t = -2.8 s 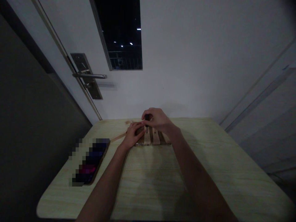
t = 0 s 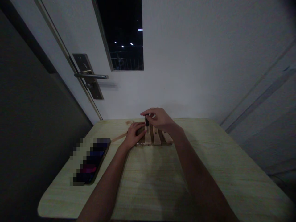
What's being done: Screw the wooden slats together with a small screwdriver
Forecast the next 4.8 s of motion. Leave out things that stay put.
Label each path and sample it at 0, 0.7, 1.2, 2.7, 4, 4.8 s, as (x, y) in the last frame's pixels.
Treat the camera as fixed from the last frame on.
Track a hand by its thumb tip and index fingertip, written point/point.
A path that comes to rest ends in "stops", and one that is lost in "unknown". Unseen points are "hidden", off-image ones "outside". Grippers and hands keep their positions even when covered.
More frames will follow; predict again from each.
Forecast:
right hand: (148, 117)/(141, 116) (144, 121)/(148, 118) (149, 119)/(141, 115) (144, 119)/(143, 120) (146, 119)/(139, 114) (147, 120)/(146, 120)

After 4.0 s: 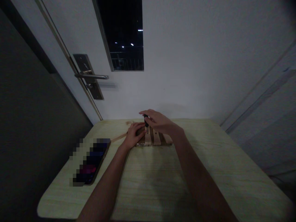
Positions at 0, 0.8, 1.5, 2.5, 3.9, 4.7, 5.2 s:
small black screwdriver: (146, 121) (149, 120) (149, 120) (149, 121) (151, 120) (153, 120) (150, 120)
right hand: (146, 119)/(139, 115) (147, 120)/(146, 121) (149, 120)/(144, 119) (144, 119)/(146, 121) (151, 120)/(146, 113) stops

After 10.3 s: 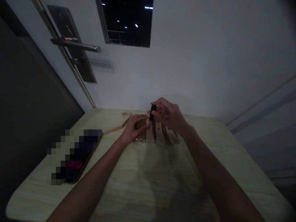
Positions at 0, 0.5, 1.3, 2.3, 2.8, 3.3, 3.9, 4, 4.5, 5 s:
right hand: (153, 114)/(152, 106) (151, 115)/(149, 107) (148, 116)/(148, 109) (150, 116)/(152, 109) (150, 115)/(150, 109) (153, 113)/(150, 107) (150, 115)/(152, 110) (150, 115)/(152, 110) (148, 113)/(157, 111) (154, 112)/(154, 109)

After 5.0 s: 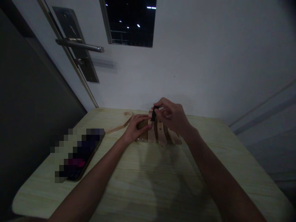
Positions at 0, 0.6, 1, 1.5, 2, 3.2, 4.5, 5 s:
right hand: (156, 112)/(156, 109) (156, 113)/(152, 108) (156, 112)/(152, 107) (152, 114)/(150, 111) (155, 113)/(149, 107) (152, 112)/(150, 109) (150, 116)/(149, 113) (149, 114)/(146, 109)

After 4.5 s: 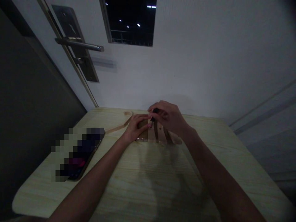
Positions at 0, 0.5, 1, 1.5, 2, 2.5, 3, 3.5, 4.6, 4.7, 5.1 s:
right hand: (150, 115)/(149, 113) (149, 113)/(146, 108) (151, 116)/(146, 107) (148, 117)/(155, 114) (149, 113)/(150, 112) (150, 113)/(154, 113) (153, 112)/(146, 106) (149, 115)/(152, 114) (154, 112)/(146, 105) (154, 112)/(150, 107) (148, 114)/(151, 111)

